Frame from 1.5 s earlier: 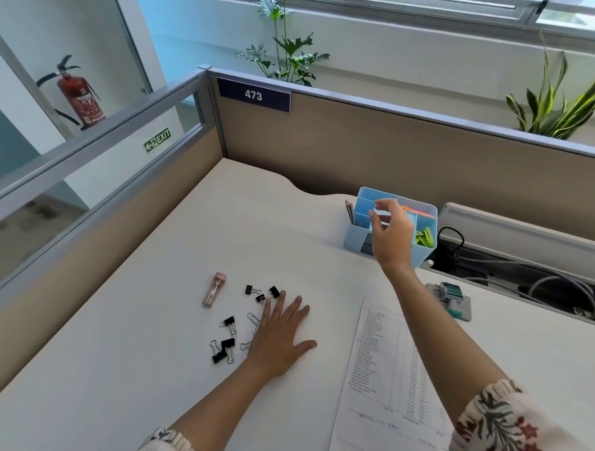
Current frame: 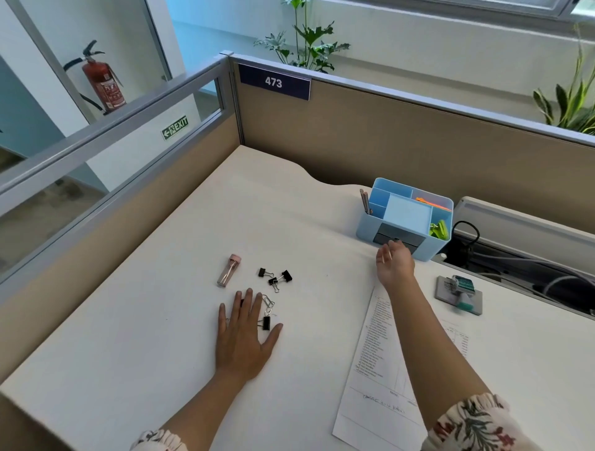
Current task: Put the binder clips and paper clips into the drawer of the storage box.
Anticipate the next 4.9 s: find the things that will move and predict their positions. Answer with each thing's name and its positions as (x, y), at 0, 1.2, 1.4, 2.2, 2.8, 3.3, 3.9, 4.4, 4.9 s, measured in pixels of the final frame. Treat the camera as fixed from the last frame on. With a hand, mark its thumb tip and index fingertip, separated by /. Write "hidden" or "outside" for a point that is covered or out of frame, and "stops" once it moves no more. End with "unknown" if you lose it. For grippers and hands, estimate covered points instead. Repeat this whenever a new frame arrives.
bunch of three black binder clips: (274, 277) (274, 277) (274, 277) (278, 289) (305, 290) (332, 291) (372, 279) (414, 245) (391, 240)
left hand: (277, 324)/(258, 296) (276, 325)/(257, 296) (277, 325)/(257, 299) (258, 281)/(267, 269) (260, 289)/(269, 282) (328, 286)/(334, 281) (329, 309)/(315, 270) (327, 310)/(315, 270) (323, 310)/(314, 271)
right hand: (387, 242)/(392, 239) (377, 261)/(377, 259) (342, 268)/(343, 262) (283, 288)/(277, 285) (314, 296)/(307, 295) (339, 281)/(327, 279) (369, 268)/(365, 266) (422, 236)/(413, 234) (409, 257)/(403, 252)

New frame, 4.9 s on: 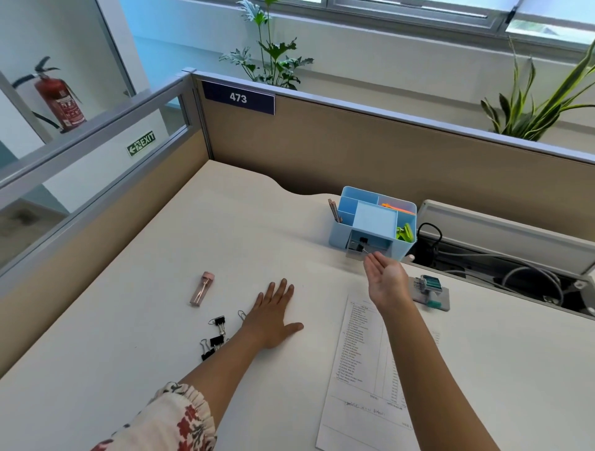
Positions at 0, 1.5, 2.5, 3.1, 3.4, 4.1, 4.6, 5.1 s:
black binder clip: hidden (243, 348) (368, 245) (375, 253) stops
black binder clip: (219, 321) (219, 321) (219, 321) (219, 321) (219, 321) (249, 322) (290, 309) (311, 308)
black binder clip: (217, 341) (217, 341) (217, 341) (217, 341) (216, 340) (216, 340) (240, 313) (307, 305)
black binder clip: (207, 353) (206, 351) (193, 337) hidden hidden hidden hidden hidden
left hand: (300, 321)/(290, 282) (213, 364)/(208, 346) (185, 334)/(193, 328) (233, 342)/(211, 335) (231, 339)/(201, 343) (224, 343)/(209, 345) (248, 319)/(238, 319) (317, 313)/(316, 298)
right hand: (379, 261)/(374, 257) (252, 347)/(248, 348) (369, 250)/(371, 245) (332, 263)/(334, 256) (255, 301)/(253, 295) (244, 328)/(244, 320) (282, 309)/(280, 308) (316, 299)/(303, 299)

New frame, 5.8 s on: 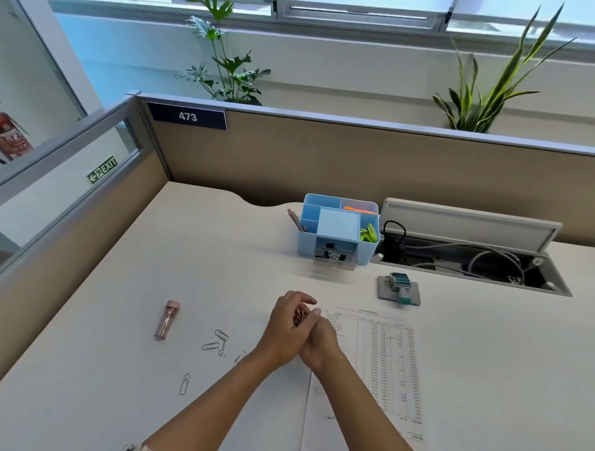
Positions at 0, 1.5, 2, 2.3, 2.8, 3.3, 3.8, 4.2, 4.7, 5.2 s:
lower translucent organizer drawer: hidden hidden hidden (322, 252) (334, 253) (332, 266) (331, 271) stops
left hand: (316, 309)/(318, 303) (301, 333)/(282, 290) (301, 333)/(282, 290) (301, 333)/(282, 290) (301, 333)/(282, 290) (300, 333)/(282, 290) (299, 332)/(282, 290) (287, 338)/(277, 301) (235, 343)/(238, 319) (196, 389)/(181, 364)
right hand: (302, 310)/(291, 305) (351, 273)/(339, 263) (340, 262)/(331, 253) (335, 265)/(328, 250) (332, 277)/(337, 249) (336, 294)/(337, 266) (333, 298)/(333, 270) (316, 312)/(316, 287) (269, 335)/(267, 315) (219, 370)/(218, 329)

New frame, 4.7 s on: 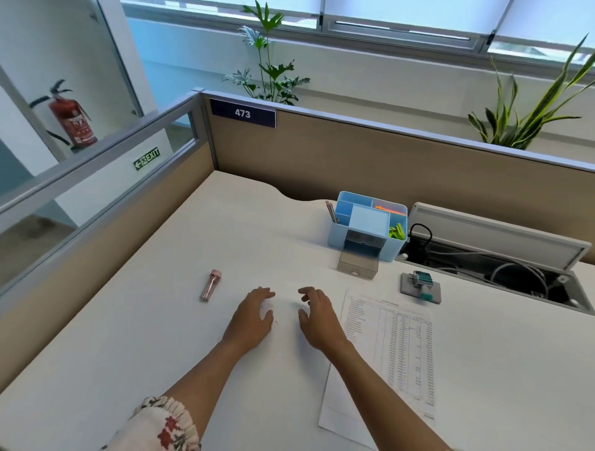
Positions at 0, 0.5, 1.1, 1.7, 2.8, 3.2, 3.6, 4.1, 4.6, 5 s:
small bunch of metal paper clips: (251, 311) (251, 311) (269, 320) (271, 329) (301, 319) (311, 315) (357, 283) (353, 271) (349, 259) (349, 259)
left hand: (269, 311)/(273, 291) (234, 344)/(221, 322) (209, 348)/(223, 345) (215, 349)/(225, 341) (272, 321)/(270, 314) (312, 302)/(314, 298) (291, 311)/(290, 292) (289, 313)/(291, 291) (281, 315)/(285, 303) (276, 339)/(270, 321)
right hand: (300, 308)/(300, 290) (254, 332)/(255, 297) (275, 336)/(263, 331) (278, 337)/(270, 327) (301, 316)/(291, 310) (311, 305)/(300, 302) (357, 273)/(349, 268) (372, 260)/(373, 261) (340, 289)/(335, 281) (298, 339)/(294, 330)

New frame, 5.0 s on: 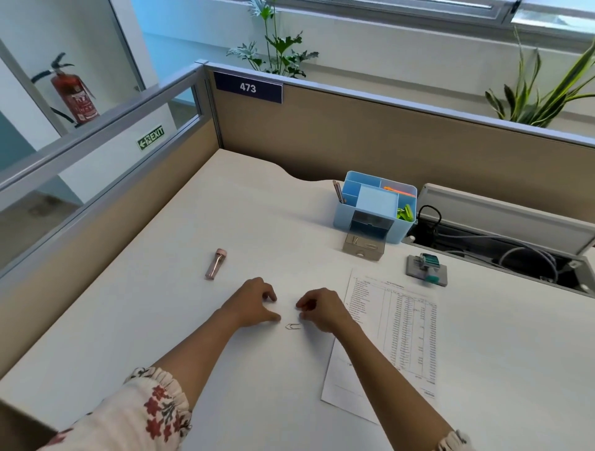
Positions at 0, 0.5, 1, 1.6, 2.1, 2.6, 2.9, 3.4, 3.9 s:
metal paper clip: (275, 317) (275, 316) (280, 315) (283, 315) (287, 321) (319, 285) (330, 293) (374, 243) hidden
metal paper clip: (294, 326) (291, 326) (291, 325) (302, 307) (310, 297) (321, 295) (332, 296) (375, 246) hidden
left hand: (281, 317)/(275, 300) (271, 323)/(273, 317) (271, 321)/(275, 313) (284, 326)/(283, 314) (285, 325)/(283, 323) (320, 290)/(319, 286) (321, 271)/(318, 269) (305, 301)/(295, 257) (305, 300)/(295, 255)
right hand: (302, 317)/(299, 309) (298, 325)/(296, 319) (299, 323)/(295, 321) (301, 313)/(303, 307) (308, 304)/(306, 300) (324, 291)/(310, 290) (333, 289)/(322, 282) (379, 242)/(374, 240) (367, 264)/(359, 252)

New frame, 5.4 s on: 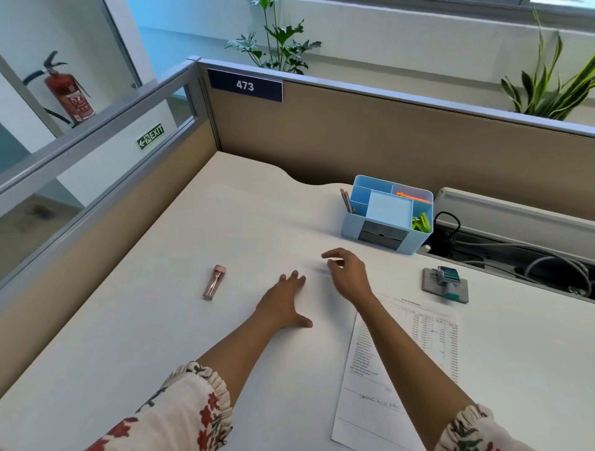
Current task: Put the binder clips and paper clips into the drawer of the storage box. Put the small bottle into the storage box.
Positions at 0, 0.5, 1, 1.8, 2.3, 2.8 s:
small clear bottle with pink cap: (214, 282) (214, 282) (244, 275) (344, 248) (378, 190) (361, 196)
left hand: (312, 322)/(301, 272) (228, 291)/(205, 279) (244, 285)/(238, 284) (335, 259)/(320, 238) (330, 292)/(315, 246) (329, 293)/(315, 246)
right hand: (333, 262)/(323, 257) (278, 269)/(268, 267) (292, 271)/(285, 267) (357, 238)/(359, 237) (388, 182)/(388, 184) (361, 192)/(364, 189)

